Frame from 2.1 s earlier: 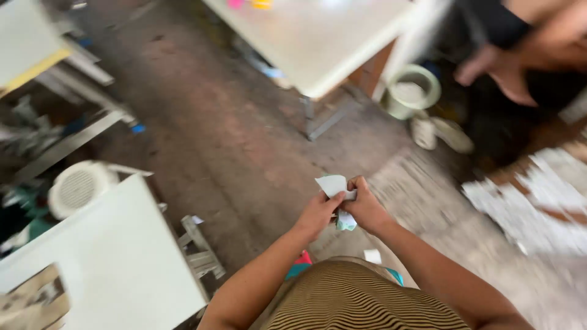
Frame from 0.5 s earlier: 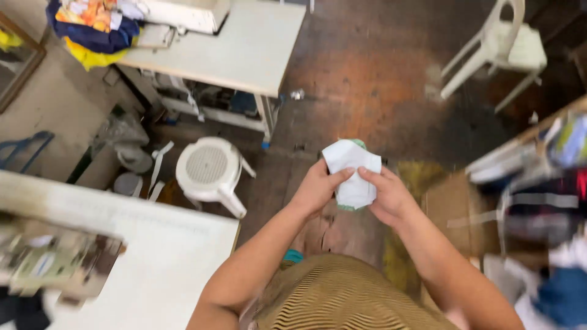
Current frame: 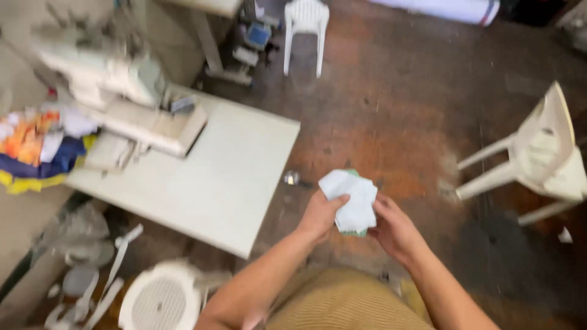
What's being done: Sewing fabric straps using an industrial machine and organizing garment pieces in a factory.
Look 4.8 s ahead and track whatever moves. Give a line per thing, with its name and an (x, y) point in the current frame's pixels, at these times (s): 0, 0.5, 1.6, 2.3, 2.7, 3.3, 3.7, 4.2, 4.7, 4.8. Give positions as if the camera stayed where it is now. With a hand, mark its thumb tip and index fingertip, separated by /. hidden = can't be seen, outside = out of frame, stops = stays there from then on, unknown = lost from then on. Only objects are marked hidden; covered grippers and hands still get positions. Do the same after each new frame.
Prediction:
bundle of small green and white fabric pieces: (351, 201) (328, 30) outside outside outside outside outside stops
left hand: (350, 194)/(346, 182) (322, 32)/(317, 30) outside outside outside outside outside outside outside outside
right hand: (375, 201)/(366, 193) (380, 81)/(376, 87) outside outside outside outside outside outside outside outside

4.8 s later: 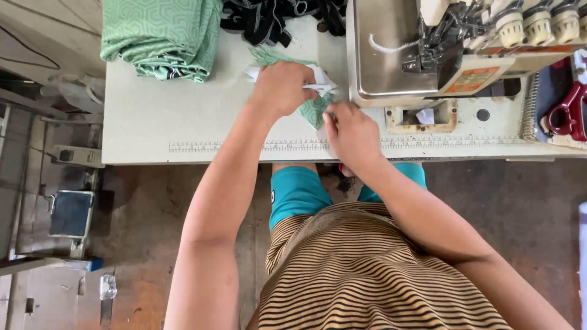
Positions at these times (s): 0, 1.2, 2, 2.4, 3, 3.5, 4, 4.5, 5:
bundle of small green and white fabric pieces: (301, 90) (393, 126) (488, 128) (474, 122) (487, 128) (467, 135) stops
green patterned jersey with white inside: (160, 31) (160, 31) (160, 31) (160, 31) (172, 17) (282, 115) (243, 103) (239, 69) (239, 89)
left hand: (315, 93)/(311, 89) (340, 96)/(352, 94) (470, 127)/(478, 121) (430, 165)/(430, 162) outside (249, 149)/(234, 135) (222, 28)/(196, 45) (112, 34)/(135, 49) (249, 154)/(241, 130)
right hand: (327, 116)/(332, 110) (472, 136)/(470, 118) (506, 140)/(523, 116) (450, 142)/(447, 131) (419, 139)/(417, 127) (306, 147)/(300, 127) (257, 104)/(263, 88) (312, 26)/(303, 20) (312, 77)/(294, 74)

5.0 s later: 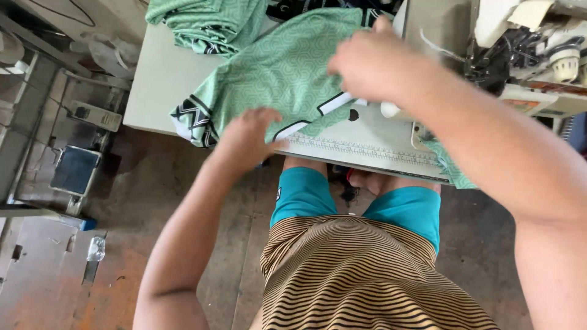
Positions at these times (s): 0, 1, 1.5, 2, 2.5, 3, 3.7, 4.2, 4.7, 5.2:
bundle of small green and white fabric pieces: (451, 165) (451, 165) (451, 165) (451, 165) (507, 162) (533, 157) (574, 153) stops
green patterned jersey with white inside: (275, 78) (297, 86) (276, 79) (314, 86) (316, 83) (316, 83) (306, 88) (307, 80) (307, 79) (315, 81)
small green and white fabric panel: hidden hidden hidden hidden hidden hidden (437, 100) (429, 119) (435, 109) (441, 96)
left hand: (272, 142)/(270, 118) (289, 42)/(292, 41) (355, 23)/outside (431, 111)/(426, 78) (462, 178)/(457, 175) (476, 187)/(471, 159) (437, 75)/(429, 70) (424, 88)/(424, 91) (425, 76)/(419, 85) (443, 110)/(446, 104)
right hand: (353, 78)/(334, 72) (363, 130)/(365, 134) unknown

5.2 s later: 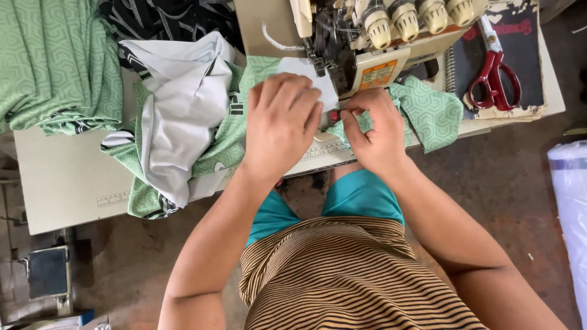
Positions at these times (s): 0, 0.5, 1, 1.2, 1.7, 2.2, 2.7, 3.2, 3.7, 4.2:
bundle of small green and white fabric pieces: (418, 112) (418, 112) (418, 112) (418, 112) (418, 112) (418, 112) (418, 112) (405, 117) (414, 107) (419, 118)
green patterned jersey with white inside: (183, 117) (183, 110) (174, 116) (187, 108) (219, 119) (213, 119) (209, 115) (209, 116) (209, 116) (203, 120)
small green and white fabric panel: (310, 82) (304, 61) (281, 41) (273, 43) stops
left hand: (317, 96)/(317, 90) (313, 86)/(313, 86) (257, 58)/(262, 48) (237, 120)/(223, 102) (211, 62)/(203, 66) (307, 110)/(318, 101) (312, 104)/(308, 92) (348, 146)/(352, 144) (407, 137)/(410, 88) (316, 92)/(310, 71)
right hand: (346, 106)/(347, 102) (358, 93)/(337, 82) (335, 138)/(324, 136) (268, 155)/(262, 133) (318, 157)/(328, 152) (354, 92)/(360, 70) (451, 126)/(459, 123) (453, 127)/(454, 129) (420, 125)/(419, 126) (333, 118)/(340, 116)

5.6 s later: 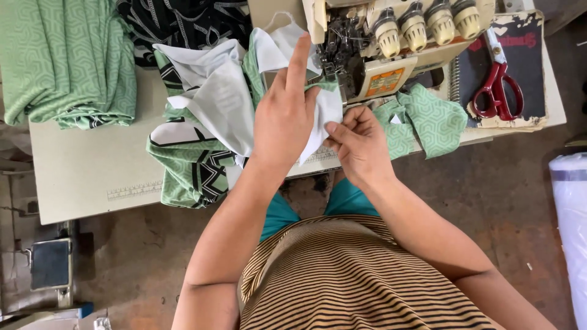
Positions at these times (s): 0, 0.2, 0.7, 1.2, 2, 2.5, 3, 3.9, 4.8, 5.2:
green patterned jersey with white inside: (216, 119) (214, 120) (216, 119) (218, 115) (213, 112) (208, 109) (210, 106) (213, 108) (218, 119) (216, 121)
small green and white fabric panel: (324, 115) (326, 113) (322, 111) (326, 103) (322, 89) (300, 63) (282, 82) (264, 104) hidden hidden
red-handled scissors: (497, 77) (497, 77) (497, 77) (497, 77) (497, 77) (496, 80) (522, 123) (346, 166) (362, 188) (331, 197)
left hand: (316, 89)/(304, 42) (321, 92)/(300, 39) (298, 100)/(290, 43) (298, 91)/(301, 40) (325, 97)/(320, 86) (308, 64)/(295, 54) (270, 51)/(252, 69) (266, 127)/(274, 83) (285, 134)/(281, 134) (254, 135)/(258, 139)
right hand: (332, 122)/(349, 127) (336, 125)/(351, 124) (328, 138)/(348, 137) (334, 125)/(354, 123) (406, 112)/(428, 109) (487, 103)/(505, 97) (512, 132)/(518, 156) (376, 191)/(368, 195) (381, 218)/(380, 216) (354, 210)/(353, 222)

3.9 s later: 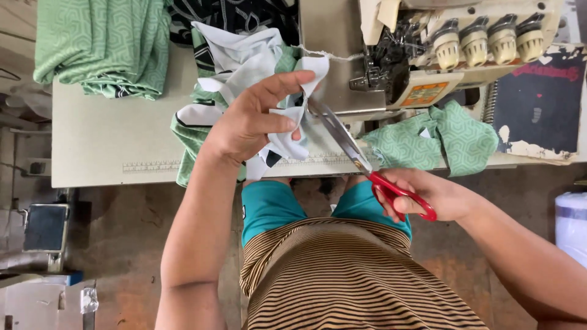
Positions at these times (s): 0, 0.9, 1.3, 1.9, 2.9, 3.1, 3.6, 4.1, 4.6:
green patterned jersey with white inside: (243, 96) (240, 108) (239, 110) (240, 110) (179, 100) (188, 112) (195, 147) (202, 182) (222, 126)
red-handled scissors: (371, 174) (377, 198) (347, 203) (348, 203) (546, 123) stops
left hand: (296, 124)/(311, 81) (306, 133)/(302, 132) (277, 130)/(280, 134) (272, 134)/(265, 131) (246, 155)/(248, 152) (274, 179)/(268, 163) unknown
right hand: (398, 204)/(385, 206) (393, 231)/(390, 229) (368, 219)/(364, 231) (372, 228)/(373, 228) (445, 141)/(457, 110) (294, 187)/(282, 154) unknown

